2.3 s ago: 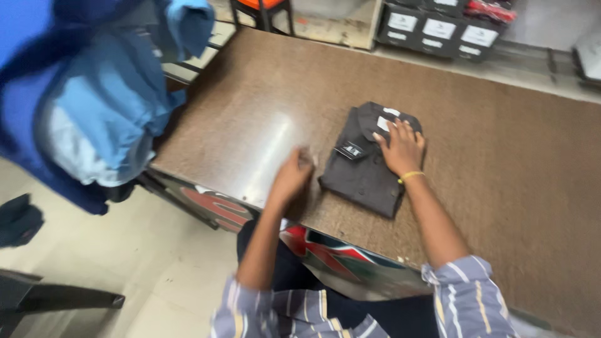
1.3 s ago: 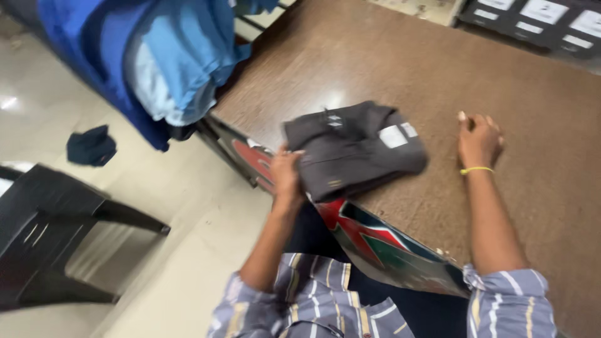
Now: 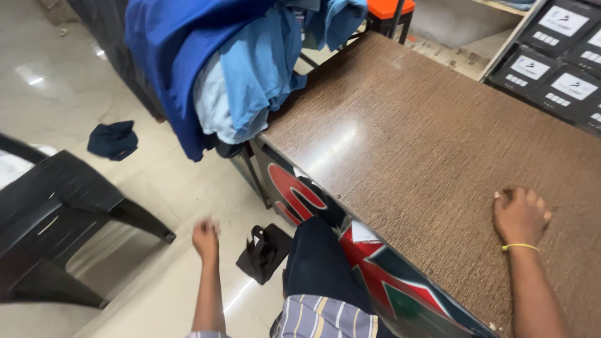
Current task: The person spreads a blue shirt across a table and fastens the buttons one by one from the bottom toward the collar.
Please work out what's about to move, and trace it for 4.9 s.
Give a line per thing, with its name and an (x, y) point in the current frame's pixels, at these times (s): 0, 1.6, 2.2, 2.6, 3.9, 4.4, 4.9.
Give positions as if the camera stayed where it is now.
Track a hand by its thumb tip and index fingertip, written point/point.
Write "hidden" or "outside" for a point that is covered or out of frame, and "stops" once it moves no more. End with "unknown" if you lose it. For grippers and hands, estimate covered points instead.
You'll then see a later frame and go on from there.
royal blue button-up shirt: (178, 56) outside (453, 200) outside (481, 217) (548, 265) (520, 239)
left hand: (210, 217)/(208, 218) outside (354, 159)/(339, 147) (400, 216)/(395, 195) (342, 186)/(361, 179) (411, 244)/(425, 228) (448, 166)/(440, 143)
right hand: (497, 196)/(507, 193) outside outside outside outside outside (546, 161)/(541, 160)

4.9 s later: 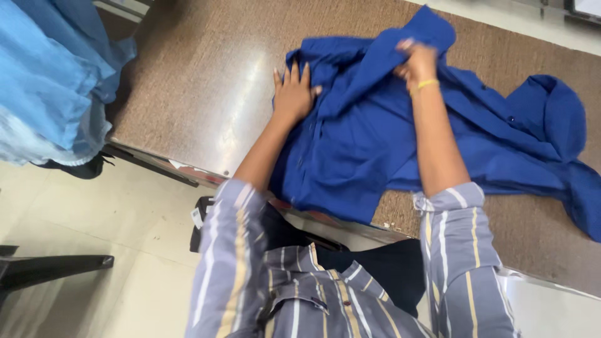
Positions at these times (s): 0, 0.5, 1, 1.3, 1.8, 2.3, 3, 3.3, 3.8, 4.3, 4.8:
royal blue button-up shirt: (394, 136) (387, 132) (377, 126) (362, 109) (382, 122) (393, 134) (407, 119) (402, 125) (396, 128) (404, 147) (402, 133)
left hand: (318, 87)/(303, 64) (272, 36)/(278, 29) (240, 59)/(238, 51) (232, 127)/(231, 133) (315, 84)/(304, 62) (293, 70)/(278, 64) (289, 33)/(288, 22) (298, 30)/(301, 20) (288, 29)/(284, 23) (285, 33)/(282, 33) (297, 30)/(290, 29)
right hand: (397, 45)/(395, 45) (346, 257)/(339, 247) (294, 201)/(285, 171) (417, 151)/(402, 132) (452, 176)/(460, 155) (529, 236)/(536, 223) (442, 123)/(465, 97) (447, 106)/(455, 92) (491, 48)/(490, 47) (391, 263)/(386, 258) (385, 206)/(389, 186)

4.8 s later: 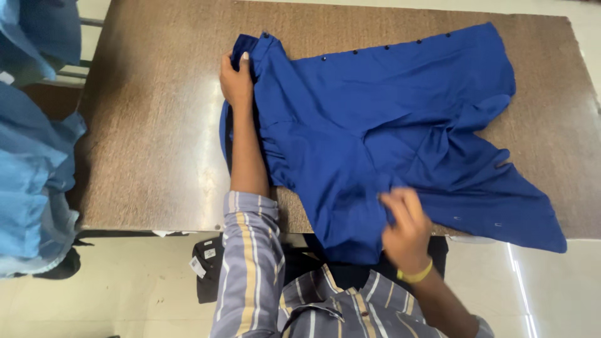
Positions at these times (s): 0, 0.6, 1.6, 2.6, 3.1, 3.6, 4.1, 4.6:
royal blue button-up shirt: (376, 136) (388, 136) (378, 91) (363, 121) (364, 131) (376, 129) (388, 143) (388, 144)
left hand: (241, 54)/(233, 54) (256, 89)/(232, 100) (215, 6)/(219, 11) (271, 154)/(257, 126) (247, 46)/(246, 47) (258, 35)/(254, 30) (260, 103)/(261, 98) (262, 96)/(262, 95)
right hand: (379, 221)/(378, 200) (319, 313)/(295, 293) unknown

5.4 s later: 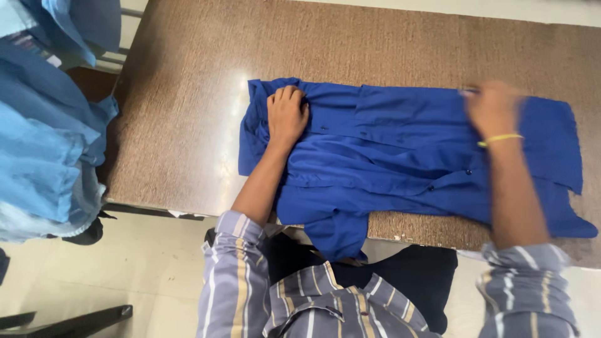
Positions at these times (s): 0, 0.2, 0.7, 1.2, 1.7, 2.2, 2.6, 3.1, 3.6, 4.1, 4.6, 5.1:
royal blue button-up shirt: (399, 155) (398, 156) (390, 167) (391, 164) (392, 156) (395, 160) (390, 165) (380, 174) (382, 119) (385, 142) (377, 118) (372, 143)
left hand: (307, 104)/(303, 93) (300, 106)/(304, 92) (300, 105)/(308, 89) (303, 98)/(296, 75) (290, 103)/(289, 75) (288, 98)/(290, 72) (289, 90)/(271, 77) (265, 76)/(258, 75) (278, 80)/(270, 77) (268, 86)/(263, 79) stops
right hand: (463, 100)/(467, 95) (355, 100)/(354, 79) (350, 123)/(355, 122) (324, 118)/(311, 99) (341, 91)/(350, 91) (357, 111)/(347, 108) (348, 146)/(333, 134) (335, 147)/(322, 129) (413, 48)/(408, 35) (374, 201)/(363, 189) (466, 30)/(455, 23) (402, 166)/(387, 175)

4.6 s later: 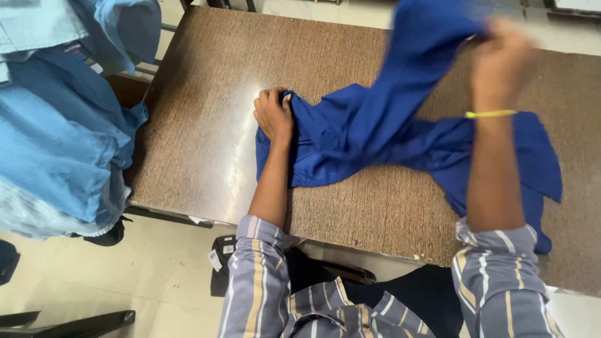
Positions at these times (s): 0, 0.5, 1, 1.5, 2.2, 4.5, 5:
royal blue button-up shirt: (394, 131) (389, 155) (399, 121) (412, 129) (399, 163) (430, 53) (396, 80)
left hand: (289, 97)/(284, 91) (287, 95)/(283, 89) (283, 95)/(276, 88) (281, 104)/(278, 95) (269, 143)/(267, 133) unknown
right hand: (485, 51)/(475, 45) (419, 179)/(403, 187) (477, 155)/(498, 139) (544, 170)/(563, 156) (572, 212)/(569, 208) (406, 55)/(409, 46) (369, 79)/(374, 74)

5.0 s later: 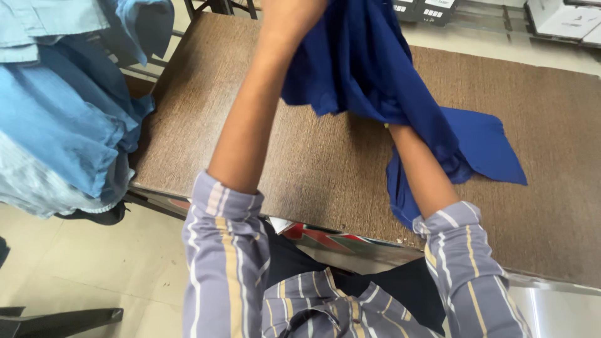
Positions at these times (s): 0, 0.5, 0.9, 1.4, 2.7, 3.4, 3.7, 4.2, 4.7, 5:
royal blue button-up shirt: (385, 84) (371, 99) (346, 168) (339, 172) (388, 151) (384, 147) (388, 145) (392, 147) (383, 142) (386, 144)
right hand: (361, 83)/(365, 79) (339, 122)/(348, 119) (321, 282)/(315, 278) (343, 249)/(331, 245) (505, 153)/(526, 140) (509, 226)/(517, 201) (516, 169)/(519, 153) (535, 182)/(526, 158) (486, 151)/(488, 142) (484, 124)/(498, 109)

